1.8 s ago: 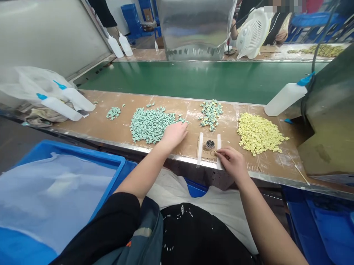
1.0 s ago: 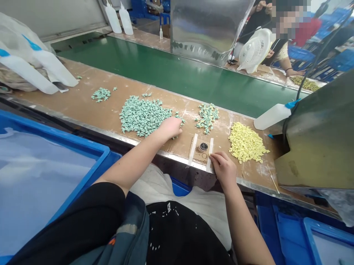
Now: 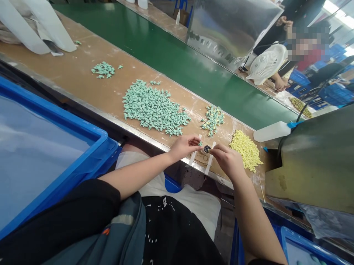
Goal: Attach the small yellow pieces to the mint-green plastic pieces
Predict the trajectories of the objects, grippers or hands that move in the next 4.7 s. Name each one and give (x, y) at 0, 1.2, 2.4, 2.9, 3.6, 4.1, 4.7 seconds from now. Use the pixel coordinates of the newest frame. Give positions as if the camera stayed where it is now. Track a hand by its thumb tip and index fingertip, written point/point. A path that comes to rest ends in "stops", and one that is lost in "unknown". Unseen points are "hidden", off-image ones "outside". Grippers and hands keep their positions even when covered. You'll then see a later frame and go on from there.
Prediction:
mint-green plastic piece: (200, 144) (202, 155) hidden hidden hidden hidden hidden
small yellow piece: hidden hidden (239, 167) (229, 173) (206, 185) (206, 172) (210, 152)
left hand: (205, 149)/(202, 143) (201, 157)/(202, 158) (205, 136)/(203, 135) (205, 173)/(194, 181) (211, 188)/(194, 192) (202, 162)/(194, 168) (182, 133)/(182, 134)
right hand: (211, 151)/(209, 153) (207, 157)/(203, 157) (240, 169)/(236, 170) (207, 180)/(203, 175) (206, 187)/(203, 186) (208, 172)/(206, 173) (211, 152)/(208, 154)

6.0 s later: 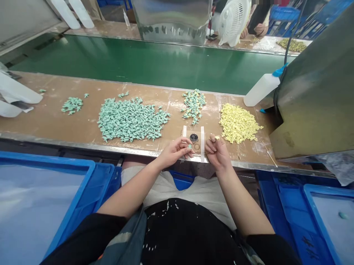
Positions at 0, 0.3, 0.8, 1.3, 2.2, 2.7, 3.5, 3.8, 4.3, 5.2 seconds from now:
small yellow piece: (217, 137) (221, 132) (209, 139) (194, 149) (193, 151) hidden hidden hidden hidden hidden
small yellow piece: hidden hidden hidden hidden hidden hidden (226, 142) (215, 152) (191, 173) (196, 138)
left hand: (192, 149)/(191, 145) (194, 155)/(194, 149) (195, 154)/(194, 152) (193, 154)/(196, 151) (195, 160)/(194, 155) (183, 134)/(178, 136) (187, 151)/(186, 157) (192, 159)/(192, 171) (196, 177)/(184, 180) (169, 137)/(172, 136)
right hand: (217, 138)/(215, 143) (220, 131)/(220, 135) (210, 139)/(208, 141) (197, 151)/(193, 151) (196, 154)/(193, 155) (230, 141)/(228, 138) (225, 146)/(221, 145) (194, 167)/(190, 165) (190, 177)/(188, 177) (197, 138)/(197, 141)

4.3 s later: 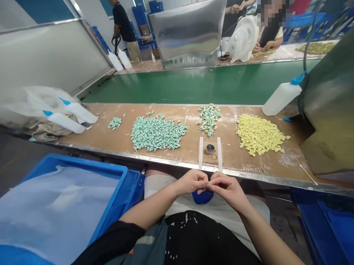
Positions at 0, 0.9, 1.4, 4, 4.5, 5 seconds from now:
small yellow piece: (209, 183) (213, 148) (211, 155) hidden hidden hidden
left hand: (214, 185)/(203, 190) (187, 147)/(190, 146) (206, 159)/(207, 156) (200, 174)/(201, 173) (211, 173)/(216, 182) (209, 172)/(206, 183)
right hand: (208, 186)/(206, 186) (213, 149)/(213, 151) (213, 154)/(211, 156) unknown

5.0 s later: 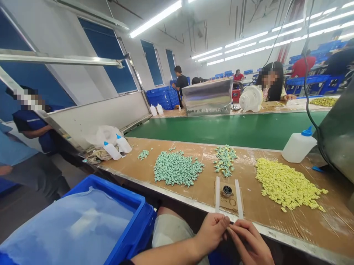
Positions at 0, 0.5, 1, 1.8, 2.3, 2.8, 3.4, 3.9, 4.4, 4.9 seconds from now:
small yellow piece: hidden (228, 223) (229, 226) (232, 199) (230, 190) (240, 189) (228, 197) (224, 198) (224, 200) hidden
left hand: (227, 216)/(226, 235) (226, 210)/(225, 233) (230, 215)/(222, 235) (206, 188)/(204, 187) (200, 182)/(200, 184) (201, 186)/(203, 186) (229, 205)/(228, 202) (226, 204)/(228, 202) (227, 209)/(227, 206) (218, 190)/(216, 198)

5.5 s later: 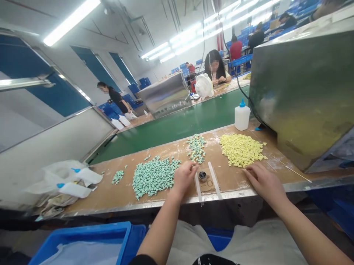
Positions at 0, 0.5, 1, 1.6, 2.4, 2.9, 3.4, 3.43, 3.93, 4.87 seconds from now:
small yellow piece: hidden (215, 210) (211, 212) (207, 214) (205, 175) (208, 177) (205, 184) (204, 184) (204, 187) hidden
left hand: (198, 167)/(197, 168) (212, 205)/(210, 217) (219, 221)/(214, 228) (203, 212)/(207, 225) (179, 183)/(178, 182) (205, 190)/(207, 186) (205, 188)/(208, 186) (205, 189)/(208, 186) (205, 193)/(208, 191) (194, 165)/(193, 161)
right hand: (245, 171)/(247, 173) (213, 215)/(213, 215) unknown

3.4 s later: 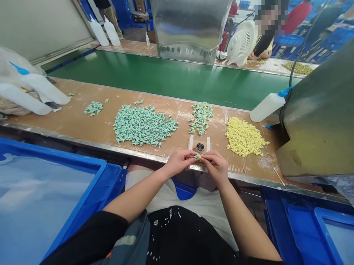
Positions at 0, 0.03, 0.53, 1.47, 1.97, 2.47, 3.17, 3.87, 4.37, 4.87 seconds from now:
small yellow piece: hidden hidden hidden (228, 146) (196, 164) (195, 171) (193, 183) (203, 147) (201, 148) (218, 150)
left hand: (199, 160)/(200, 158) (198, 160)/(200, 158) (196, 164)/(198, 162) (194, 134)/(193, 129) (204, 164)/(199, 172) (200, 172)/(187, 180) (200, 173)/(188, 190) (173, 137)/(172, 136) (188, 150)/(190, 148) (193, 159)/(195, 155)
right hand: (201, 158)/(199, 158) (201, 158)/(198, 159) (199, 160)/(198, 163) (228, 148)/(226, 152) (192, 164)/(195, 161) (193, 176)/(192, 172) (195, 186)/(193, 185) (204, 147)/(204, 149) (200, 148)/(201, 151) (217, 151)/(214, 157)

